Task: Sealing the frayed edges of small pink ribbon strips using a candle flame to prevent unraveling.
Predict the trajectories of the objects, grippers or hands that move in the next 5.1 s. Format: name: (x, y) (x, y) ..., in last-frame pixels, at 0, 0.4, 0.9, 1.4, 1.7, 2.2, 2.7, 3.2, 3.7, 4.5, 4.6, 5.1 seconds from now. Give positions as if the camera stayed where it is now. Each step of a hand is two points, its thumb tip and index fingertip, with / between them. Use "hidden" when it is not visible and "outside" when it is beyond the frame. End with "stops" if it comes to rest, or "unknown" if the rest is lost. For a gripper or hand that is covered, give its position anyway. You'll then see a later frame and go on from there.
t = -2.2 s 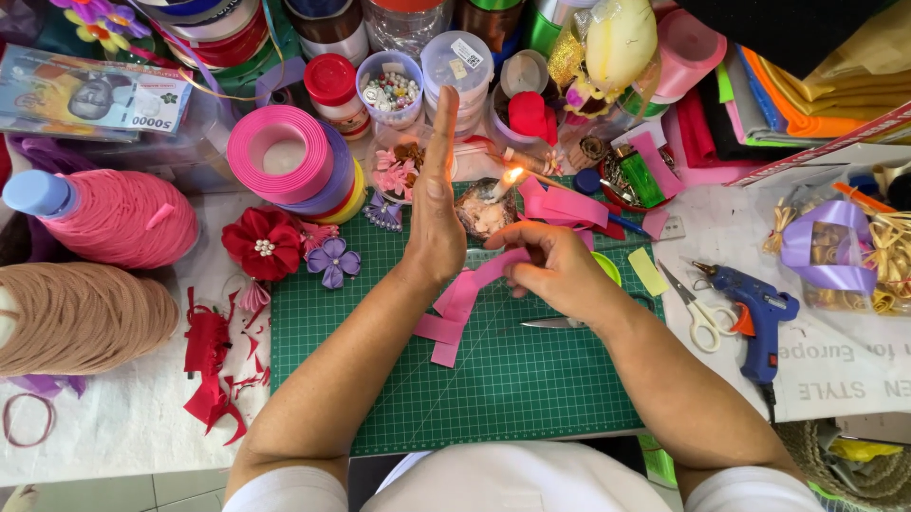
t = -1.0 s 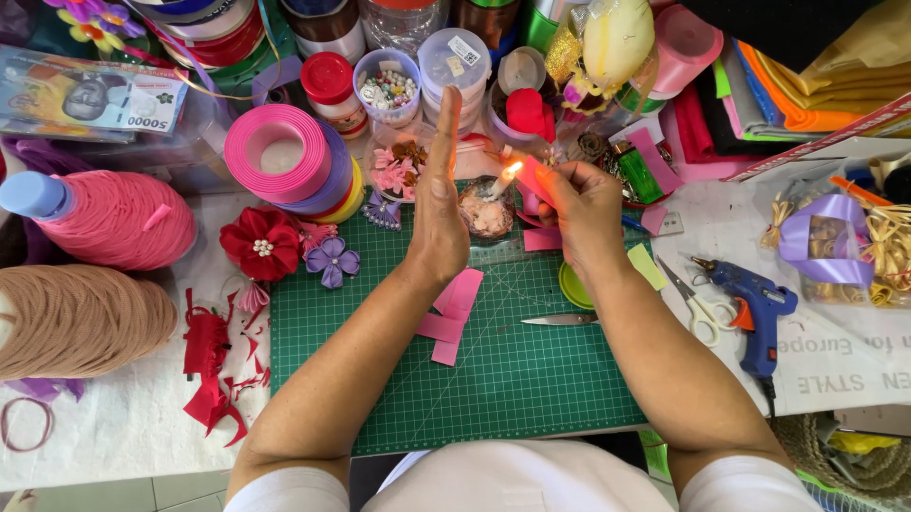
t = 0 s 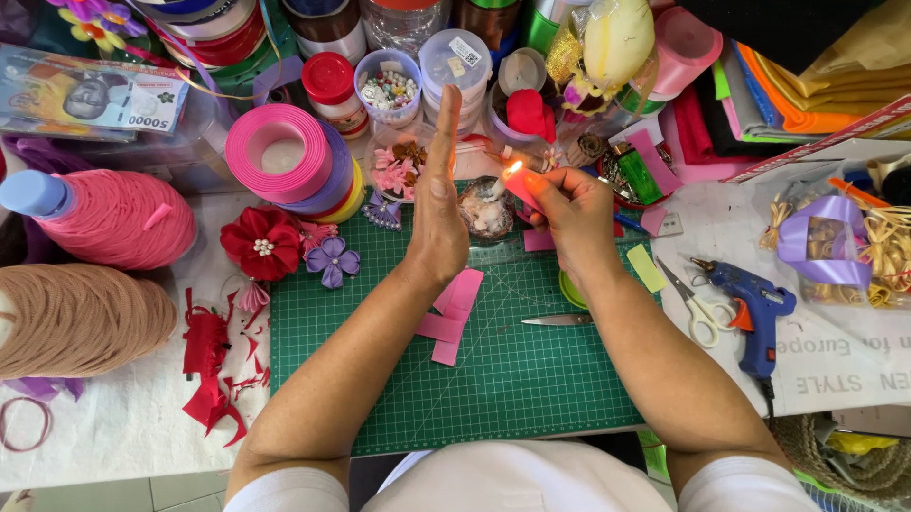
pink ribbon strip: (522, 186) (518, 196) (571, 214) (620, 230) stops
pink ribbon strip: (438, 329) (438, 329) (438, 329) (430, 320) (436, 303) (526, 206) (535, 194) (531, 192) (525, 194) (511, 205) (509, 205) (464, 273)
right hand: (525, 177)/(531, 190) (519, 186)/(525, 204) (579, 205)/(595, 176) (430, 338)/(431, 302) (436, 308)/(427, 303) (527, 208)/(524, 214) (542, 194)/(541, 196) (537, 193)/(529, 195) (529, 197)/(524, 201) (514, 203)/(510, 207) (511, 204)/(508, 210) (465, 272)/(462, 271)

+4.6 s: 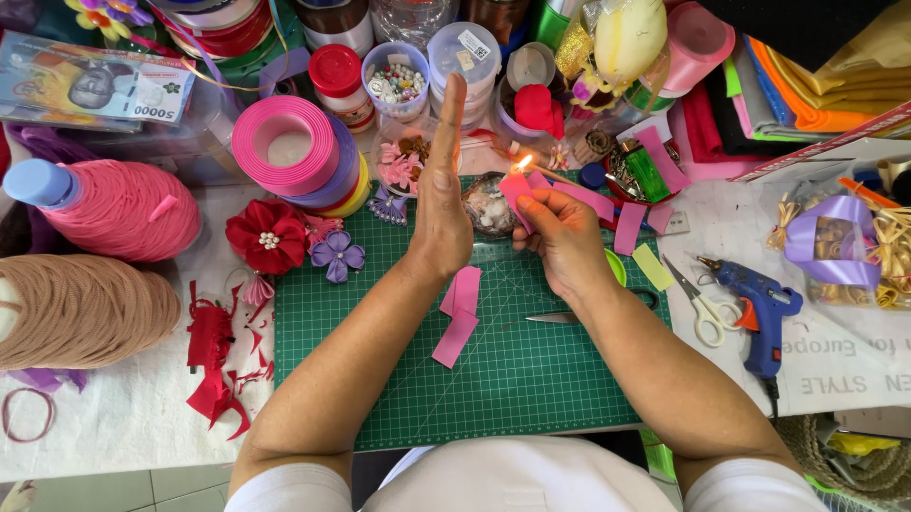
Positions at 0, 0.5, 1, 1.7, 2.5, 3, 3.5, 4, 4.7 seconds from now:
pink ribbon strip: (520, 201) (474, 269) (493, 258) (483, 274) (518, 203) (522, 201) (531, 197) (541, 193) (571, 228)
right hand: (519, 200)/(515, 206) (472, 268)/(469, 267) (493, 265)/(504, 265) (485, 282)/(487, 284) (524, 202)/(518, 205) (527, 201)/(523, 204) (535, 197)/(532, 200) (543, 193)/(542, 193) (558, 218)/(550, 210)

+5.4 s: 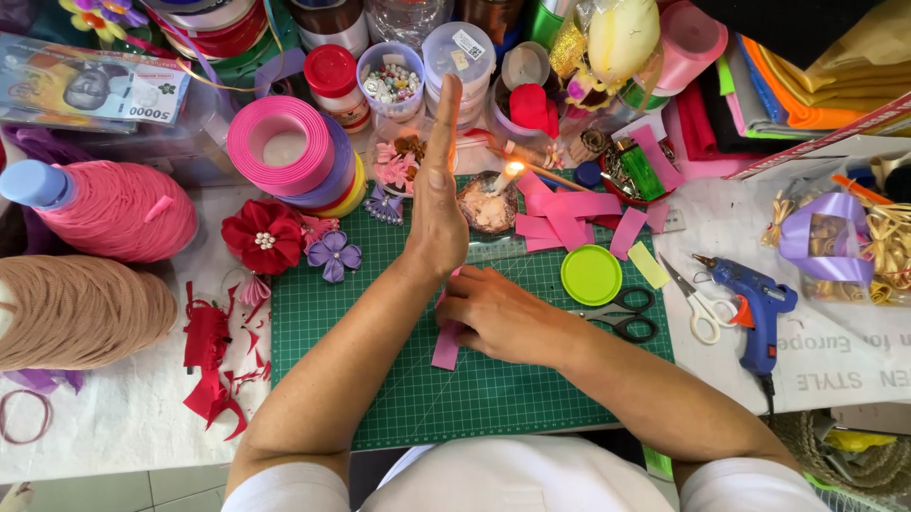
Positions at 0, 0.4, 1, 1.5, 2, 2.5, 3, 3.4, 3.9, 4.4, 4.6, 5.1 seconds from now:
pink ribbon strip: (448, 346) (449, 353) (456, 352) (532, 235) (522, 234) (530, 211) (504, 226) (512, 222) (517, 206) (515, 203) (517, 201) (523, 197)
left hand: (439, 172)/(451, 87) (442, 172)/(454, 86) (514, 198)/(536, 163) (501, 220)/(499, 229) (503, 239)/(494, 217) (448, 220)/(443, 166) (489, 227)/(442, 167) (484, 221)/(437, 164) (447, 218)/(422, 164) stops
right hand: (448, 339)/(445, 327) (448, 348)/(450, 346) (466, 345)/(467, 342) (527, 235)/(529, 237) (509, 248)/(501, 222) (527, 205)/(522, 208) (498, 221)/(497, 220) (515, 216)/(510, 217) (517, 199)/(516, 203) (515, 198)/(514, 201) (516, 196)/(517, 199) (523, 192)/(520, 196)

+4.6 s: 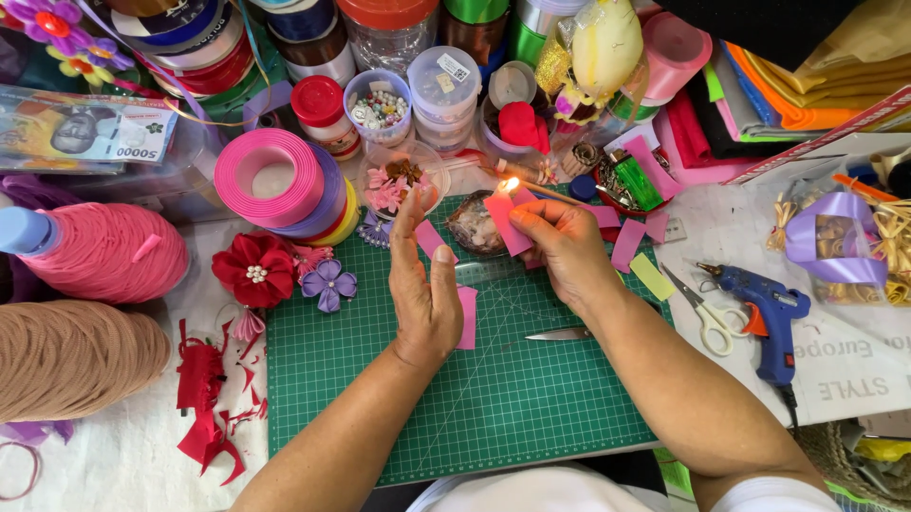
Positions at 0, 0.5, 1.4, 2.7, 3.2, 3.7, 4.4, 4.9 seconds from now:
pink ribbon strip: (508, 223) (513, 219) (527, 213) (500, 262) (508, 260) (508, 253) (505, 224) (510, 221)
left hand: (439, 245)/(415, 191) (438, 245)/(416, 191) (439, 245)/(417, 191) (486, 254)/(456, 206) (502, 264)/(459, 205) (491, 255)/(444, 198) (437, 259)/(410, 189) (439, 257)/(414, 189)
right hand: (510, 216)/(511, 220) (516, 212)/(514, 216) (530, 203)/(530, 204) (502, 253)/(503, 245) (505, 266)/(500, 260) (508, 246)/(505, 246) (505, 212)/(505, 211) (509, 208)/(510, 209)

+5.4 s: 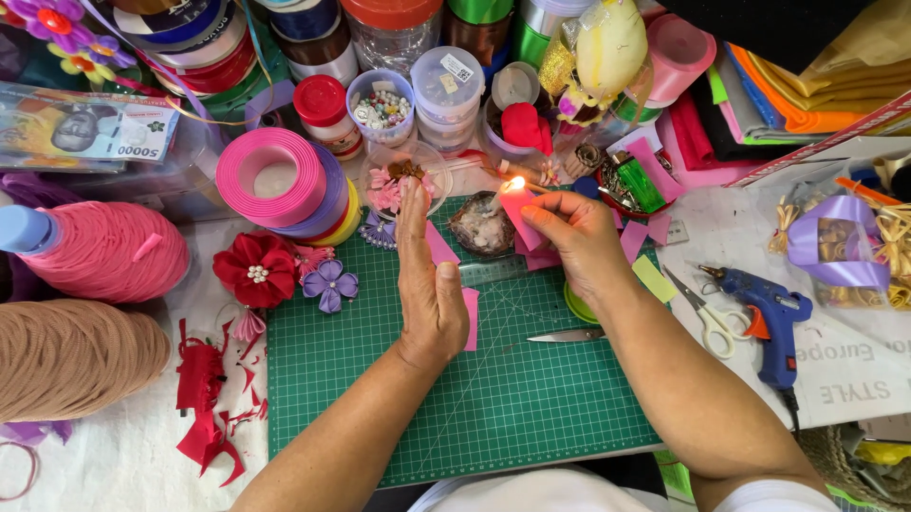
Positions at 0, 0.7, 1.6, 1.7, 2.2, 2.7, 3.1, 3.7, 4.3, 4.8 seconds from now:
pink ribbon strip: (522, 218) (534, 211) (572, 240) (573, 248) hidden hidden hidden hidden hidden hidden
pink ribbon strip: (440, 245) (440, 245) (445, 253) (445, 256) (494, 270) (506, 268) (510, 237) (505, 225) (510, 221) (517, 217)
left hand: (446, 259)/(421, 189) (445, 259)/(423, 190) (458, 272)/(429, 238) (453, 272)/(431, 246) (494, 267)/(495, 269) (496, 258)/(497, 253) (425, 240)/(422, 195) (411, 255)/(394, 188) stops
right hand: (522, 208)/(525, 206) (533, 199)/(538, 197) (576, 213)/(583, 202) (576, 214)/(580, 204) (517, 277)/(505, 256) (503, 258)/(497, 257) (509, 229)/(507, 230) (504, 211)/(504, 216) (509, 208)/(508, 212) (519, 205)/(520, 207)

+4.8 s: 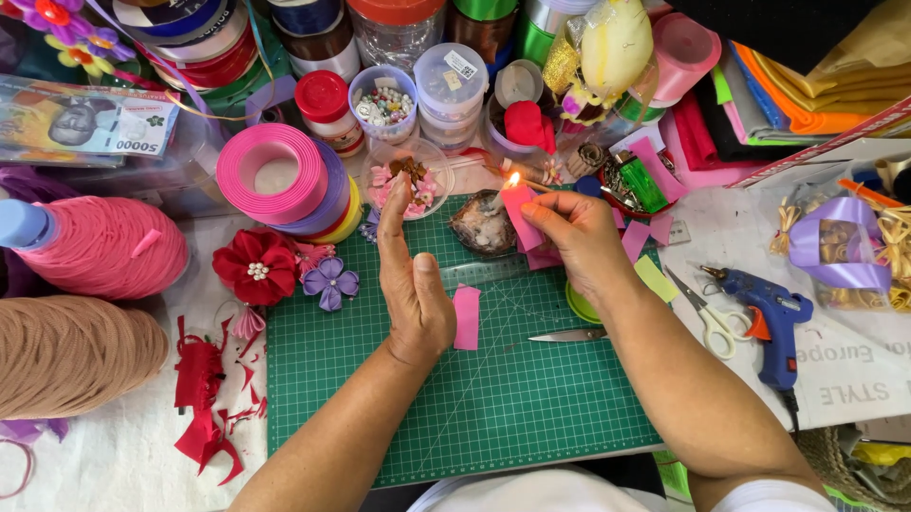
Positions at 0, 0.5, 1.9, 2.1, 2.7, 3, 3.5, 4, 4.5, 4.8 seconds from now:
pink ribbon strip: (522, 216) (530, 212) (507, 266) (505, 248) (511, 223) (516, 221) (526, 215) (533, 211) (542, 206) (580, 223)
left hand: (416, 252)/(404, 189) (417, 252)/(405, 189) (499, 250)/(496, 247) (484, 243)/(474, 218) (429, 243)/(420, 195) stops
right hand: (523, 204)/(523, 206) (530, 202)/(532, 203) (504, 254)/(500, 252) (506, 239)/(499, 243) (513, 211)/(512, 213) (518, 210)/(516, 208) (529, 208)/(529, 204) (533, 205)/(534, 201) (547, 198)/(548, 196) (588, 216)/(585, 208)

